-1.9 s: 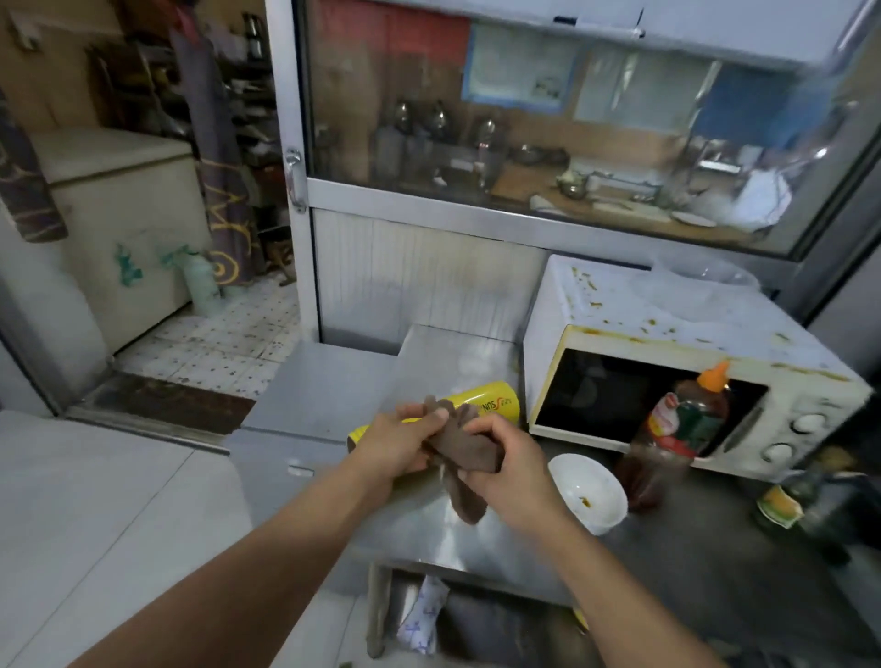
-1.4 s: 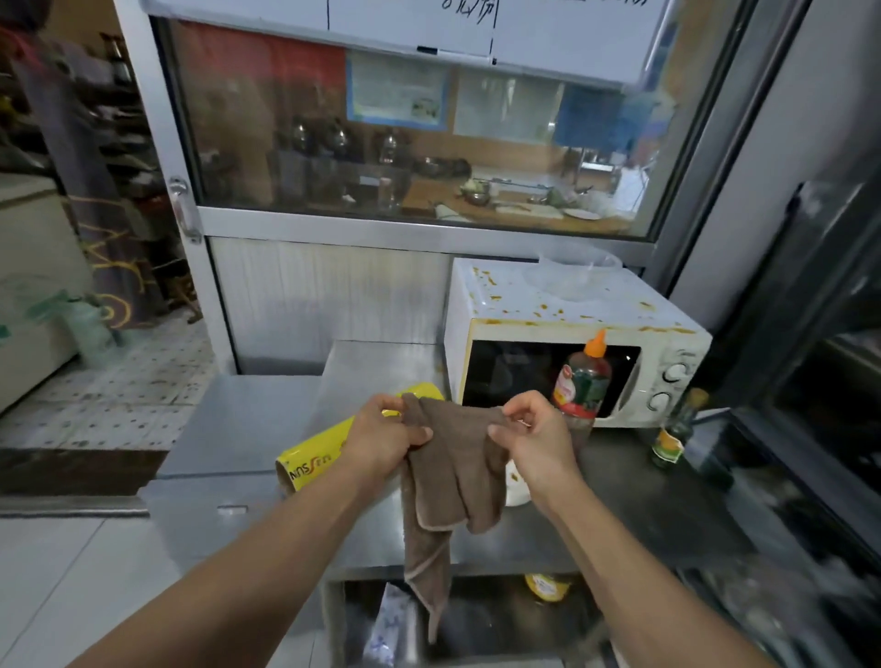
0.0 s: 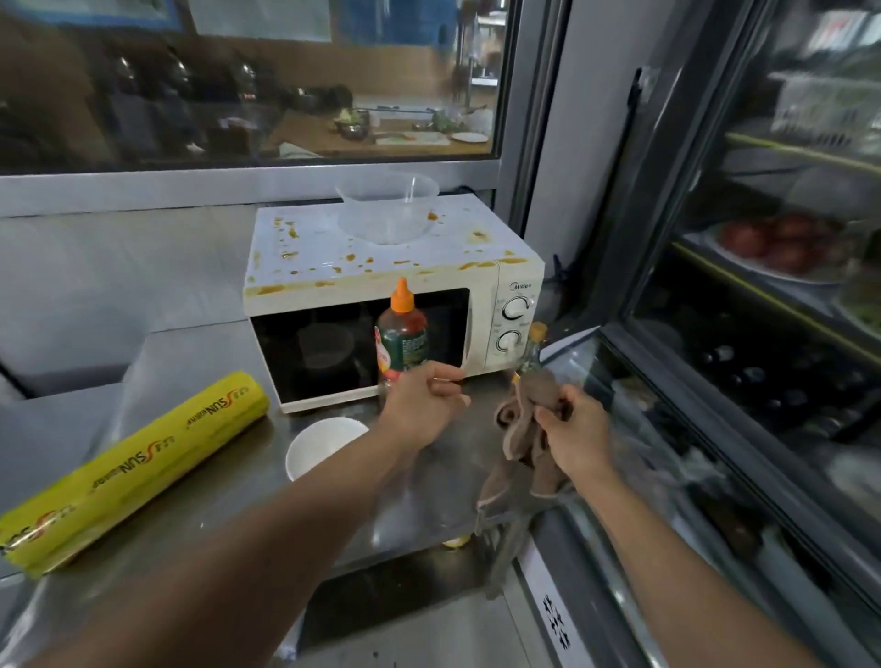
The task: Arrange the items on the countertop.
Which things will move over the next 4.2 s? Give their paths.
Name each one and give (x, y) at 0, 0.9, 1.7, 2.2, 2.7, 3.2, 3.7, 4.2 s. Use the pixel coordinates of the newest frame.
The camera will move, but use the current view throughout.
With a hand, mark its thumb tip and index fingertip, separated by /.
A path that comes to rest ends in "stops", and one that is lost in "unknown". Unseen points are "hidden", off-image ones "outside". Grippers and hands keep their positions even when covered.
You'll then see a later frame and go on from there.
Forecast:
brown cloth: (529, 438) (519, 463) stops
white bowl: (324, 446) (324, 446) (324, 446) (334, 458) (319, 468) (190, 508) outside outside
red sauce bottle with orange cap: (402, 344) (402, 344) (405, 360) (413, 359) (406, 373) (299, 375) (88, 405) outside
left hand: (463, 399)/(462, 379) (354, 441)/(347, 422) (314, 432)/(306, 412) (311, 463)/(293, 442) (275, 486)/(283, 466) (128, 545)/(141, 511) outside outside
right hand: (535, 407)/(538, 402) (451, 437)/(474, 400) (372, 377)/(433, 334) (388, 372)/(425, 337) (380, 389)/(418, 347) (264, 400)/(311, 349) (14, 437)/(100, 370) outside/(4, 338)

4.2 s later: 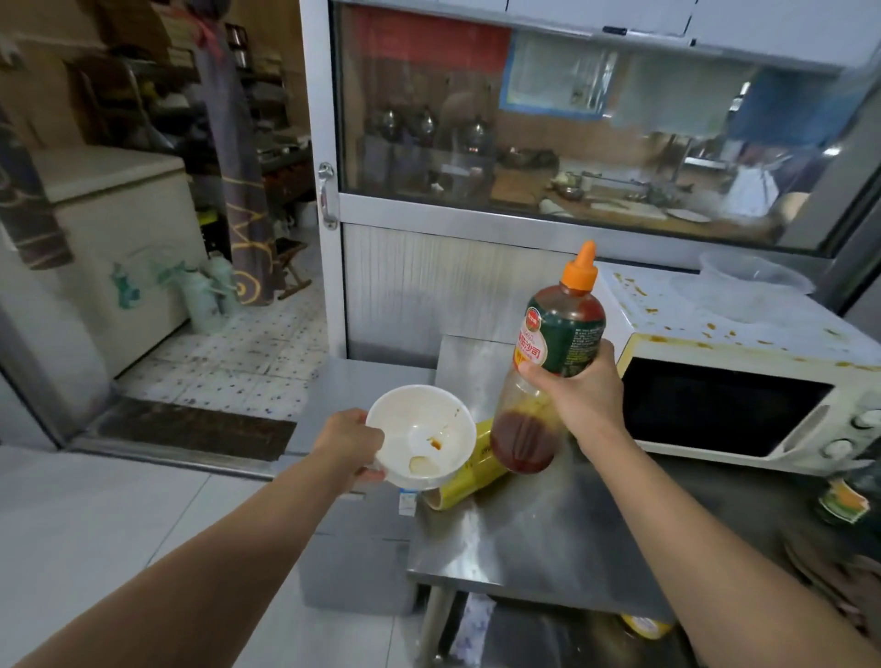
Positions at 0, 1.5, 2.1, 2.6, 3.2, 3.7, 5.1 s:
white bowl: (420, 437) (474, 339) (465, 345) (465, 360) stops
red sauce bottle with orange cap: (549, 365) (549, 297) (547, 303) stops
yellow cling wrap roll: (476, 468) (476, 468) (476, 468) (476, 468) (476, 468) (476, 468) (488, 445)
left hand: (378, 443)/(383, 425) (453, 331)/(455, 325) (444, 338)/(450, 333) (442, 353)/(449, 350) (455, 360)/(450, 353) (469, 379)/(464, 357) (426, 467)/(447, 439)
right hand: (522, 365)/(571, 338) (531, 296)/(560, 291) (530, 302)/(565, 299) (527, 316)/(566, 319) (525, 341)/(562, 346) (517, 378)/(550, 376) (433, 493)/(480, 447)

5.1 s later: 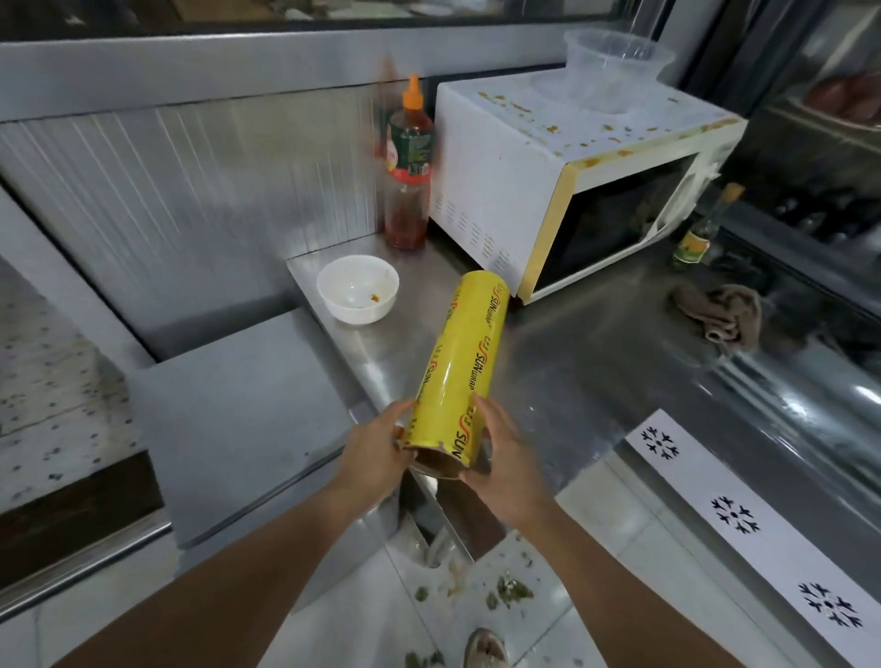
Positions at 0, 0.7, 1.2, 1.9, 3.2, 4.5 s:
yellow cling wrap roll: (458, 372) (473, 335) (512, 249) (506, 234) (396, 129) (373, 176)
left hand: (420, 446)/(419, 397) (436, 313)/(438, 311) (493, 173)/(500, 172) (493, 158)/(498, 126) (422, 98)/(375, 38) (389, 135)/(343, 104)
right hand: (453, 470)/(471, 386) (457, 392)/(499, 274) (519, 242)/(540, 149) (523, 171)/(536, 114) (393, 39)/outside (356, 88)/(369, 50)

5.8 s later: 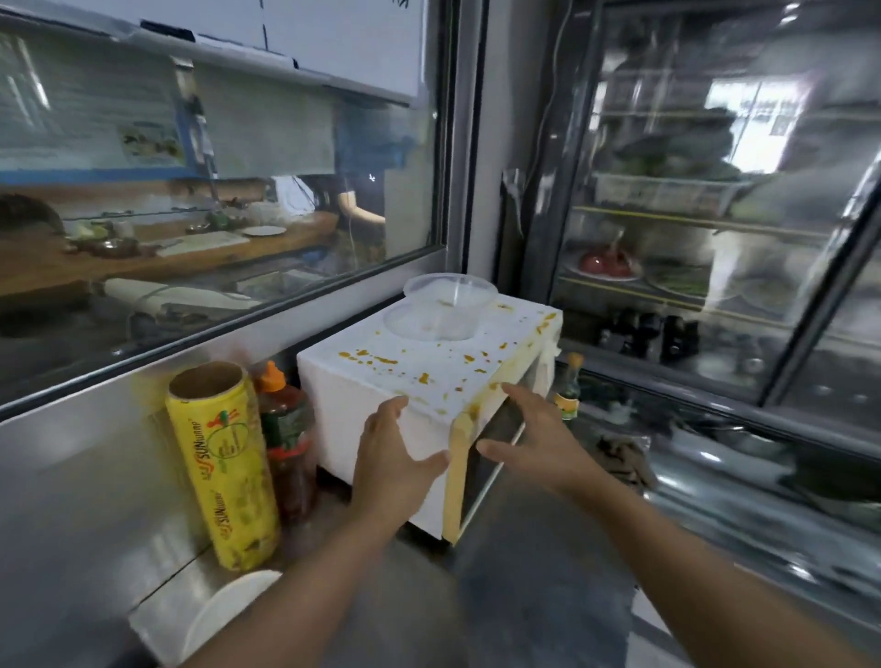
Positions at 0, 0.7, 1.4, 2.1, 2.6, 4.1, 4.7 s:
small green glass bottle: (567, 390) (567, 390) (567, 390) (567, 390) (575, 390) (562, 293) (578, 316)
clear plastic container: (449, 304) (449, 304) (449, 304) (449, 304) (449, 304) (452, 304) (474, 325)
left hand: (448, 449)/(408, 394) (697, 483)/(630, 430) (646, 422)/(598, 396) (591, 399)/(555, 384) (590, 392)/(556, 383) (457, 296)/(430, 316) (479, 336)/(446, 332)
right hand: (475, 438)/(501, 377) (743, 468)/(728, 414) (671, 417)/(655, 378) (580, 381)/(571, 366) (572, 375)/(581, 373) (564, 256)/(561, 259) (581, 278)/(577, 281)

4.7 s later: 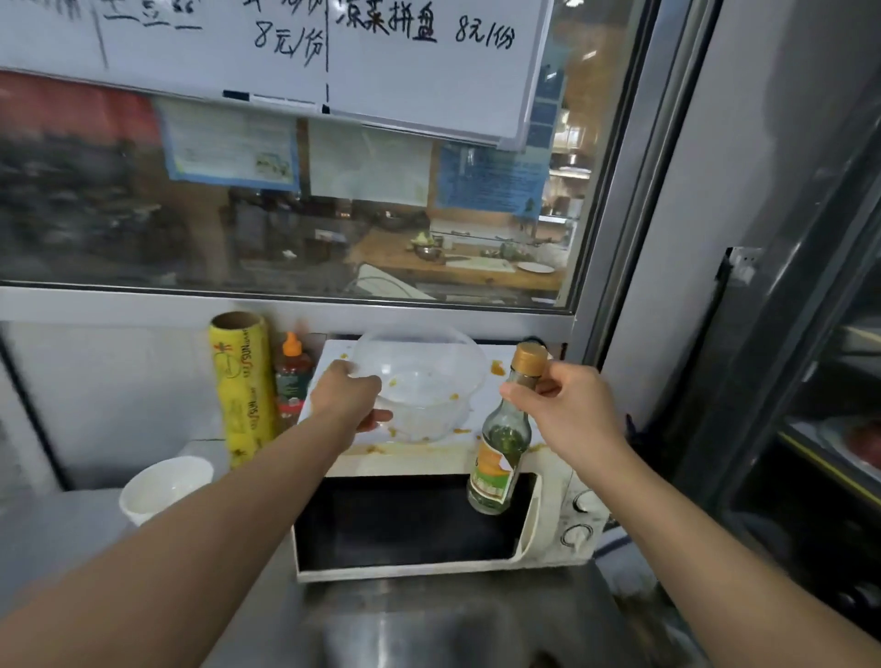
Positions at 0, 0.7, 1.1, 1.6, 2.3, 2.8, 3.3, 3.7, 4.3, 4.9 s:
small green glass bottle: (504, 437) (202, 659) outside outside (64, 462) (131, 414) (179, 413) (209, 423) (215, 417) (215, 417)
clear plastic container: (417, 381) outside outside outside outside (40, 419) (79, 427) (96, 433) (102, 443) (92, 465)
left hand: (369, 384)/(357, 365) outside outside outside outside outside (29, 426)/(44, 410) (50, 435)/(59, 419) (54, 442)/(68, 429) (36, 465)/(60, 451)
right hand: (499, 381)/(514, 386) (146, 612)/(174, 592) outside outside (23, 409)/(42, 411) (108, 377)/(109, 385) (161, 381)/(162, 391) (192, 391)/(197, 403) (173, 399)/(208, 395) (178, 498)/(215, 484)

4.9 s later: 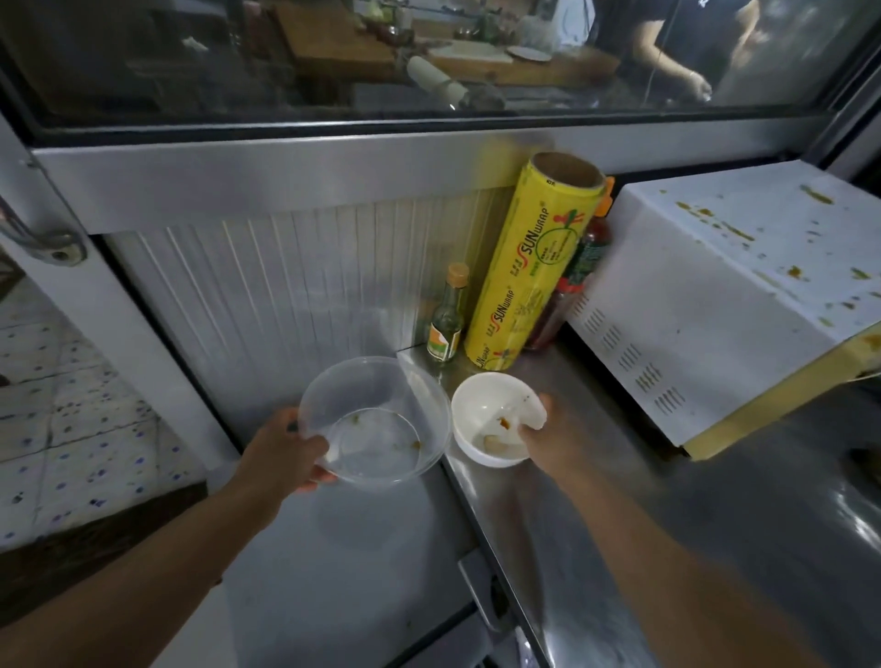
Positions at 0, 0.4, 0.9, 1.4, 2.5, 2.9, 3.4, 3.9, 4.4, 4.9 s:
white bowl: (497, 419) (509, 411) (561, 342) (494, 379) (483, 394) stops
clear plastic container: (374, 421) (381, 426) (473, 407) (480, 423) (482, 409) stops
left hand: (323, 447)/(319, 418) (331, 450)/(328, 424) (438, 420)/(433, 398) (451, 402)/(433, 387) (453, 422)/(418, 383) (500, 416)/(467, 368) (677, 665)/(652, 570) outside outside outside
right hand: (521, 425)/(536, 398) (550, 426)/(542, 393) (610, 360)/(603, 324) (543, 373)/(533, 350) (519, 387)/(535, 360) (575, 432)/(609, 379) outside outside outside outside

